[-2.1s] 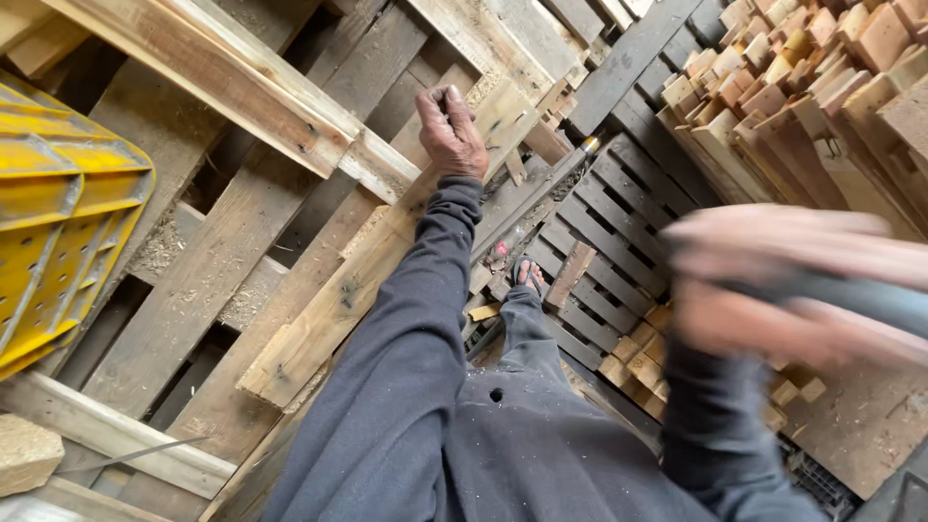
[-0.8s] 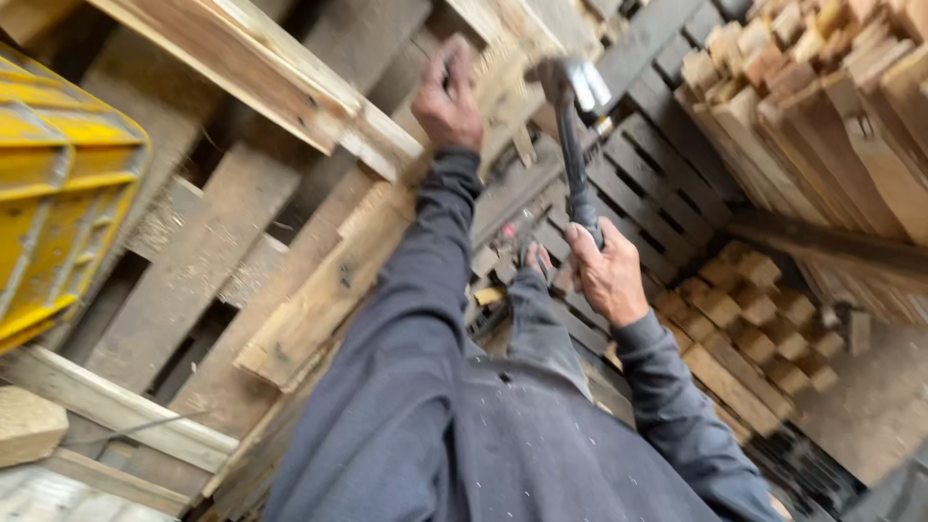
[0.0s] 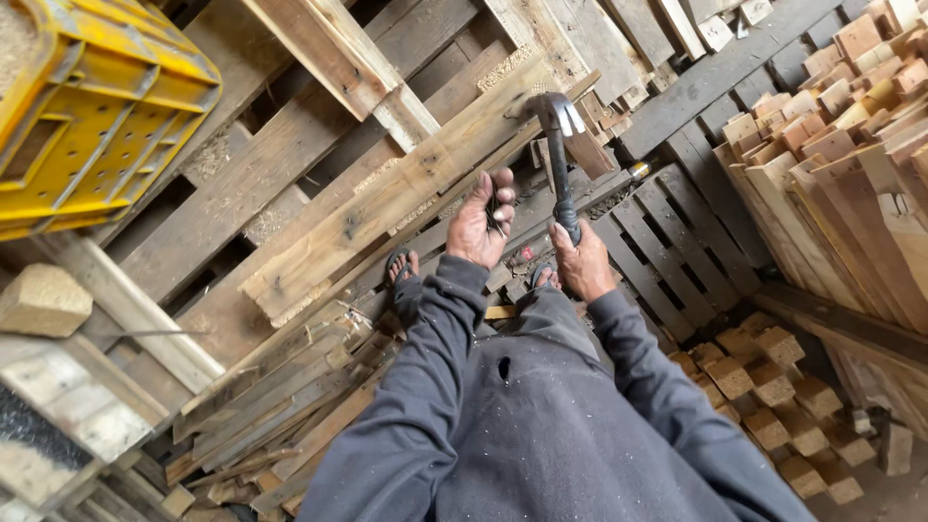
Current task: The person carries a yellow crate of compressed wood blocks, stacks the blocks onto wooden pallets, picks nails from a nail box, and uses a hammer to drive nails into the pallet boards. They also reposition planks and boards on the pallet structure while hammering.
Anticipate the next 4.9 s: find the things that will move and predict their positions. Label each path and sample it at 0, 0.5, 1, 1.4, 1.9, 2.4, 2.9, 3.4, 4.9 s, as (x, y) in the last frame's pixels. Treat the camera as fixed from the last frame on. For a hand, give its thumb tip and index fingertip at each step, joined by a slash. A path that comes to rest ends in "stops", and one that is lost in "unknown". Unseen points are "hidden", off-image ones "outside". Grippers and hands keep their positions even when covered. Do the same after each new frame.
claw hammer: (560, 162) (610, 198) (520, 224) (571, 231) (536, 205) (534, 170) (558, 159) (551, 184) (553, 159)
handful of nails: (494, 215) (488, 172) (482, 129) (453, 115) (486, 109) (500, 113) hidden hidden (377, 168)
left hand: (475, 175)/(494, 178) (460, 114)/(458, 135) (499, 127)/(484, 127) (464, 91)/(460, 95) (511, 105)/(509, 92) (511, 111)/(517, 97) (469, 54)/(476, 51) (468, 45)/(468, 60) (323, 117)/(346, 117)
right hand: (550, 224)/(560, 237) (594, 248)/(592, 264) (504, 255)/(484, 267) (531, 262)/(509, 269) (502, 261)/(507, 265) (517, 233)/(522, 248) (558, 206)/(558, 223) (554, 231)/(556, 247) (560, 224)/(568, 242)

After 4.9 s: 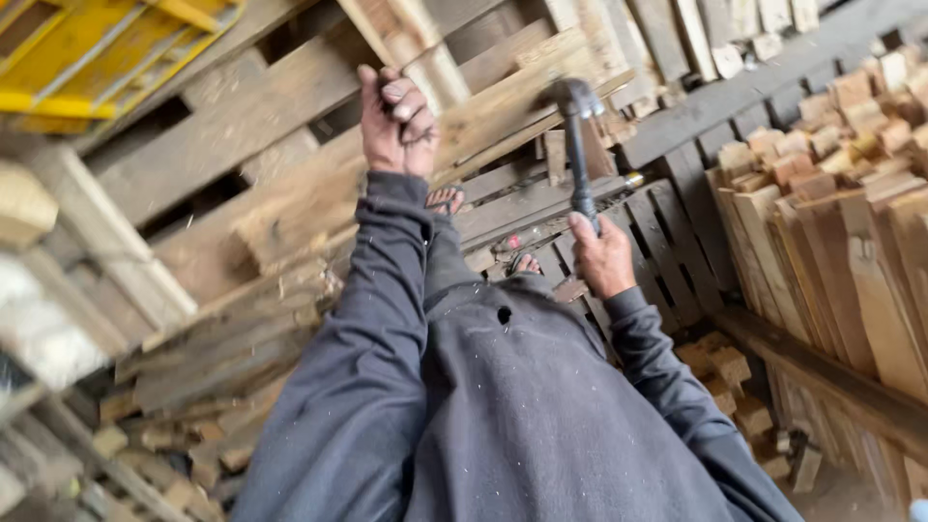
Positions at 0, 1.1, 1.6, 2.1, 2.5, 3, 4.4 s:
claw hammer: (577, 152) (571, 120) (499, 145) (474, 158) (456, 149) (436, 135) (425, 267)
long pale wooden plank: (428, 152) (438, 166) (450, 151) (456, 157) (455, 155) (459, 151) (430, 171)
left hand: (360, 63)/(387, 67) (401, 210)/(362, 160) (424, 190)/(375, 141) (428, 197)/(385, 149) (427, 197)/(386, 150) (423, 178)/(389, 139) (408, 208)/(363, 156)
right hand: (572, 217)/(576, 236) (600, 172)/(642, 175) (515, 215)/(526, 227) (494, 227)/(505, 241) (481, 214)/(493, 227) (469, 166)/(494, 188) (451, 307)/(463, 287)

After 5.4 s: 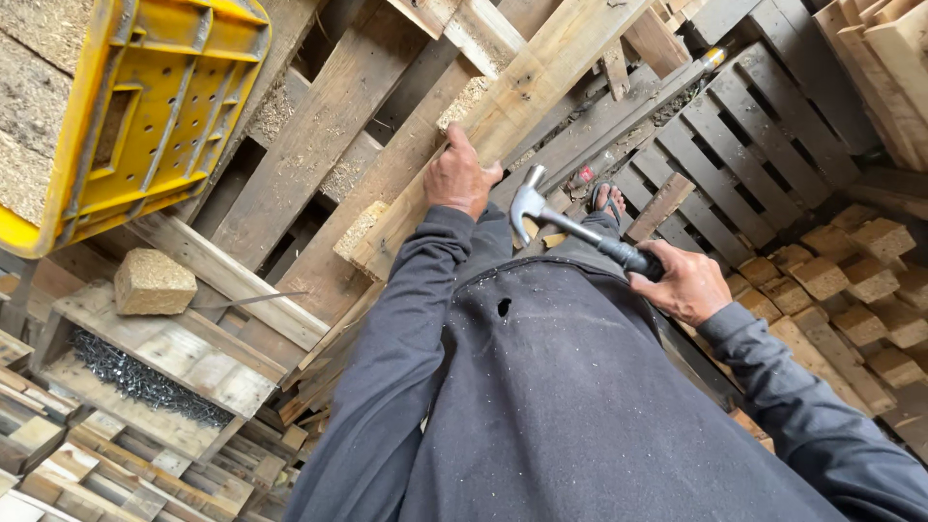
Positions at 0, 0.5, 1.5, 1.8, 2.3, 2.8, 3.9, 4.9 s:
claw hammer: (577, 229) (578, 223) (508, 227) (517, 219) (571, 229) (570, 140) (568, 138) (606, 162)
handful of nails: hidden hidden hidden hidden (452, 142) (475, 146) (477, 141) (509, 109)
long pale wooden plank: (500, 116) (498, 121) (502, 120) (501, 115) (515, 99) stops
left hand: (500, 161)/(455, 126) (495, 162)/(455, 132) (502, 164)/(460, 132) (504, 158)/(463, 127) (431, 88)/(454, 109) (463, 109)/(479, 94) (476, 108)/(497, 106) (523, 104)/(519, 87)
right hand: (635, 275)/(638, 247) (623, 277)/(632, 250) (543, 260)/(544, 229) (540, 253)/(548, 225) (605, 283)/(611, 260) (580, 210)/(583, 209) (575, 205)/(576, 206) (597, 234)/(599, 236)

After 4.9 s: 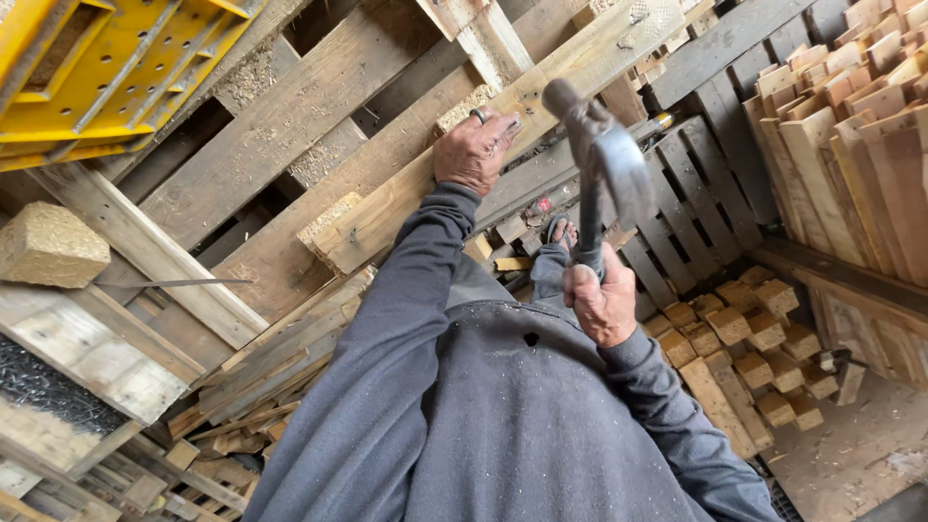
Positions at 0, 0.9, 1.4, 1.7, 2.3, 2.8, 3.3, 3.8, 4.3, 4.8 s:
claw hammer: (592, 196) (720, 166) (738, 197) (551, 189) (549, 191) (550, 174) (551, 178) (540, 195) (533, 184) (535, 164)
handful of nails: (503, 130) (453, 107) (451, 104) (449, 104) (446, 100) (447, 98) (417, 131) (464, 129) (473, 129) hidden
left hand: (517, 128)/(516, 112) (461, 88)/(454, 96) (456, 86)/(454, 93) (453, 75)/(455, 91) (452, 79)/(452, 80) (464, 67)/(458, 86) (428, 102)/(436, 119) (488, 117)/(481, 106) (494, 116)/(489, 110) (397, 58)/(395, 57)
right hand: (576, 262)/(574, 264) (680, 238)/(653, 243) (694, 231)/(680, 242) (567, 240)/(569, 255) (570, 219)/(577, 231) (570, 220)/(579, 233) (557, 223)/(560, 240) (545, 245)/(546, 256) (555, 241)/(563, 256) (570, 220)/(577, 235)

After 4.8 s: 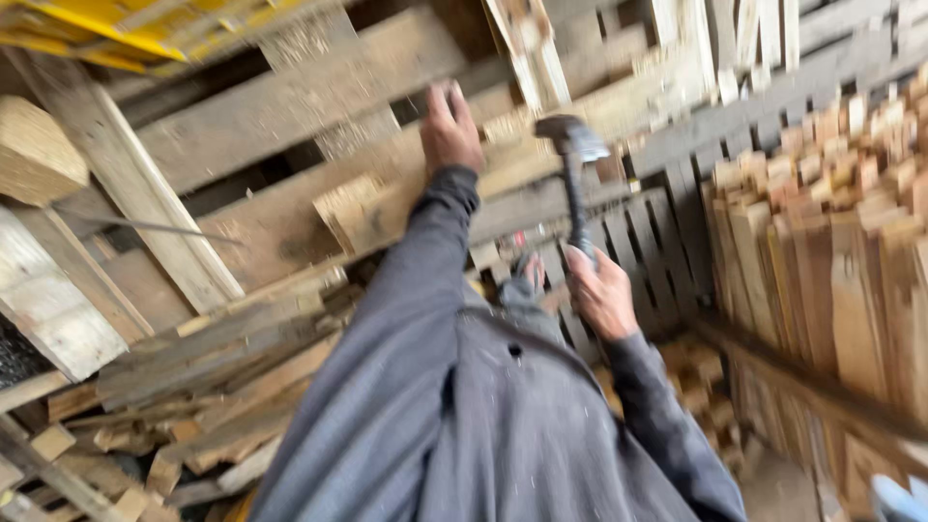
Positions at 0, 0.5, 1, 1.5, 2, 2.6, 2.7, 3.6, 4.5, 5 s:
claw hammer: (574, 188) (581, 193) (572, 205) (559, 185) (461, 60) (468, 66) stops
long pale wooden plank: (522, 157) (522, 157) (522, 157) (522, 157) (522, 157) (515, 143) (519, 139) (525, 133) (499, 149) (528, 139)
compressed wood block: (347, 200) (347, 200) (347, 200) (350, 195) (353, 190) (371, 185) (367, 178) (355, 182) stops
left hand: (454, 71)/(450, 70) (453, 67)/(449, 76) (458, 64)/(452, 75) (326, 126)/(344, 129) (355, 253)/(308, 191) (388, 245)/(345, 177) (398, 241)/(347, 171) (386, 241)/(336, 172) (350, 216)/(342, 214) (350, 221)/(338, 215)
right hand: (578, 248)/(579, 264) (584, 247)/(582, 261) (575, 251)/(575, 265) (567, 242)/(570, 253) (504, 114)/(515, 89) (417, 230)/(373, 166) (421, 224)/(379, 158) (418, 223)/(372, 161) (375, 226)/(362, 169) (385, 221)/(371, 158)

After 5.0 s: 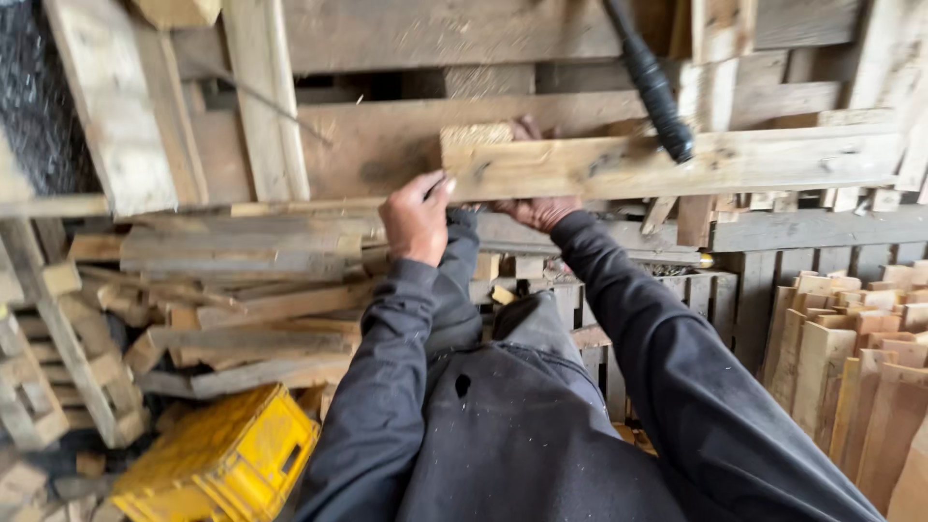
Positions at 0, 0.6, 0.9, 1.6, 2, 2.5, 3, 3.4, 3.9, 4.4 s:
claw hammer: (638, 61) (638, 61) (625, 46) (621, 74) (564, 247) (564, 243) (566, 252) (580, 253) (794, 402) outside
handful of nails: hidden (389, 203) (450, 118) (438, 165) (455, 176) (482, 181) (487, 188) (428, 123) (429, 127) (439, 137)
left hand: (449, 180)/(438, 170) (383, 175)/(399, 167) (453, 88)/(471, 71) (441, 131)/(445, 134) (481, 167)/(482, 170) (510, 176)/(505, 168) (516, 179)/(504, 179) (426, 88)/(424, 103) (432, 103)/(424, 117) (426, 99)/(423, 113)
right hand: (479, 196)/(492, 127) (543, 281)/(537, 244) (640, 149)/(670, 103) (633, 144)/(644, 151) (554, 314)/(558, 312) (559, 304)/(560, 314) (565, 323)/(563, 335) (570, 315)/(568, 321) (623, 322)/(613, 323) (801, 352)/(771, 323)

